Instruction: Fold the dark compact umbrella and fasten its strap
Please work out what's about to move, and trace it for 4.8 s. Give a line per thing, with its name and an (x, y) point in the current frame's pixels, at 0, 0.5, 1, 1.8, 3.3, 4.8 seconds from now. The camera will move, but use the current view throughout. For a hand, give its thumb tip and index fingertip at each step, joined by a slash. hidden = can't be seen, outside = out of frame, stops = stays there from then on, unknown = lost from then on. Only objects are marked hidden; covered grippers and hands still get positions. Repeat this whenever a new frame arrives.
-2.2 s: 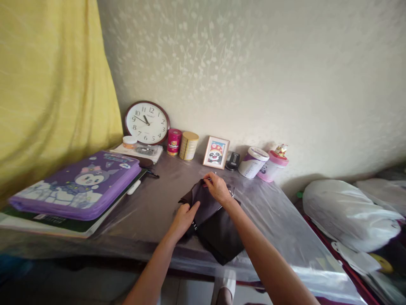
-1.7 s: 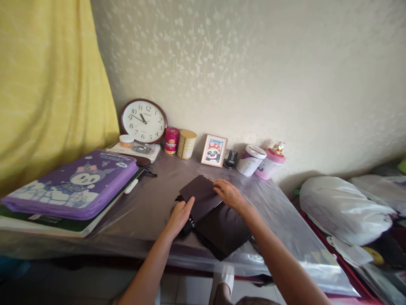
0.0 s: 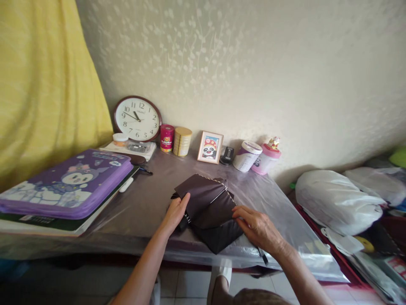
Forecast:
left hand: (190, 194)/(192, 203) (190, 193)/(190, 206) (193, 196)/(194, 201) (192, 196)/(190, 210) (191, 196)/(187, 210) (192, 195)/(185, 209)
right hand: (239, 218)/(233, 219) (215, 186)/(212, 186) (200, 178)/(196, 178) (203, 186)/(200, 185) (230, 237)/(215, 226) (227, 196)/(222, 196)

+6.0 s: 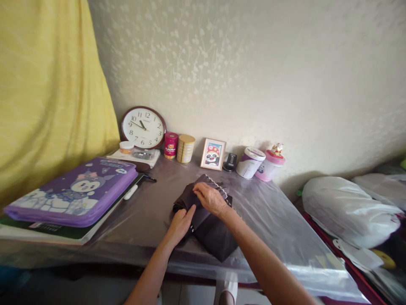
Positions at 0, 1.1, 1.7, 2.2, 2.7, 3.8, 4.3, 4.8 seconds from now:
left hand: (197, 205)/(188, 219) (189, 202)/(183, 217) (190, 204)/(181, 217) (190, 204)/(181, 217) (190, 204)/(182, 218) (184, 201)/(189, 204) (192, 208)/(184, 221) (188, 204)/(184, 221)
right hand: (197, 191)/(193, 190) (228, 220)/(222, 220) (224, 264)/(212, 239) (226, 249)/(218, 239) (238, 237)/(228, 233) (206, 187)/(203, 188) (198, 186)/(195, 185) (205, 190)/(203, 185)

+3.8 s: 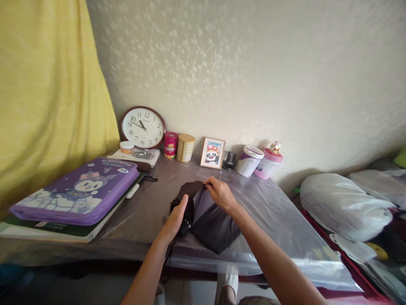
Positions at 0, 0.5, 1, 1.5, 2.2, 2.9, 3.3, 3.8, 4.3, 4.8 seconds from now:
left hand: (186, 199)/(190, 201) (194, 205)/(186, 218) (190, 202)/(186, 218) (188, 201)/(183, 217) (189, 201)/(182, 216) (190, 202)/(182, 216) (190, 202)/(181, 216) (190, 201)/(181, 216) (190, 201)/(181, 215) (190, 201)/(185, 218)
right hand: (207, 185)/(204, 186) (199, 184)/(195, 183) (206, 188)/(203, 183) (232, 244)/(220, 225) (227, 251)/(215, 227) (229, 241)/(215, 227) (231, 237)/(217, 226) (236, 231)/(225, 228) (236, 223)/(229, 224) (219, 192)/(215, 191)

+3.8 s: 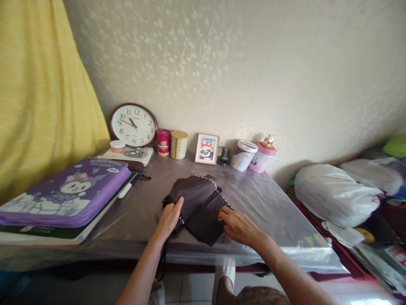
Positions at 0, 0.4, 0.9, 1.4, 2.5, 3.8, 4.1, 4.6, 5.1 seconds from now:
left hand: (183, 198)/(174, 212) (183, 198)/(174, 212) (183, 198)/(179, 214) (185, 200)/(185, 208) (183, 199)/(179, 213) (183, 199)/(179, 214) (184, 199)/(178, 213) (184, 199)/(179, 214) (184, 200)/(181, 214)
right hand: (229, 224)/(219, 222) (229, 216)/(222, 217) (211, 186)/(207, 186) (194, 180)/(190, 179) (215, 198)/(210, 197) (218, 250)/(204, 225) (219, 245)/(206, 226) (229, 227)/(215, 222) (230, 219)/(222, 220)

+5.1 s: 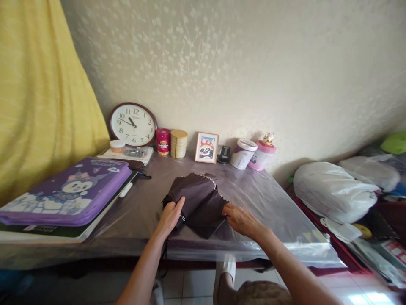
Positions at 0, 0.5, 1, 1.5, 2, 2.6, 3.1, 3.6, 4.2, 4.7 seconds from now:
left hand: (184, 198)/(182, 212) (185, 197)/(181, 212) (186, 199)/(185, 213) (192, 203)/(183, 214) (186, 199)/(181, 214) stops
right hand: (230, 216)/(223, 217) (228, 205)/(223, 205) (205, 180)/(202, 181) (196, 180)/(194, 179) (199, 186)/(195, 182) (233, 207)/(228, 204) (238, 212)/(226, 202) (233, 201)/(226, 201) (233, 192)/(228, 192) (215, 177)/(213, 178)

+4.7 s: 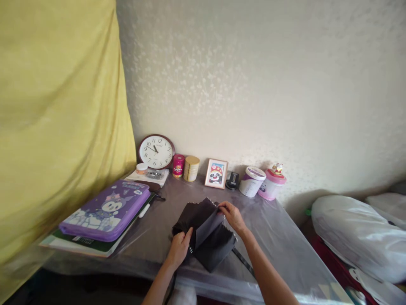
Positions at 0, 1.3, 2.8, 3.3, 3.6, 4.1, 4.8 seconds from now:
left hand: (193, 228)/(187, 244) (192, 228)/(189, 243) (193, 229)/(185, 244) (192, 229)/(185, 243) (191, 229)/(185, 242) (186, 227)/(183, 239) (186, 225)/(187, 235)
right hand: (221, 208)/(219, 209) (209, 210)/(204, 208) (235, 237)/(233, 229) (234, 233)/(238, 240) (232, 234)/(233, 233) (236, 241)/(234, 237) (233, 235)/(234, 238)

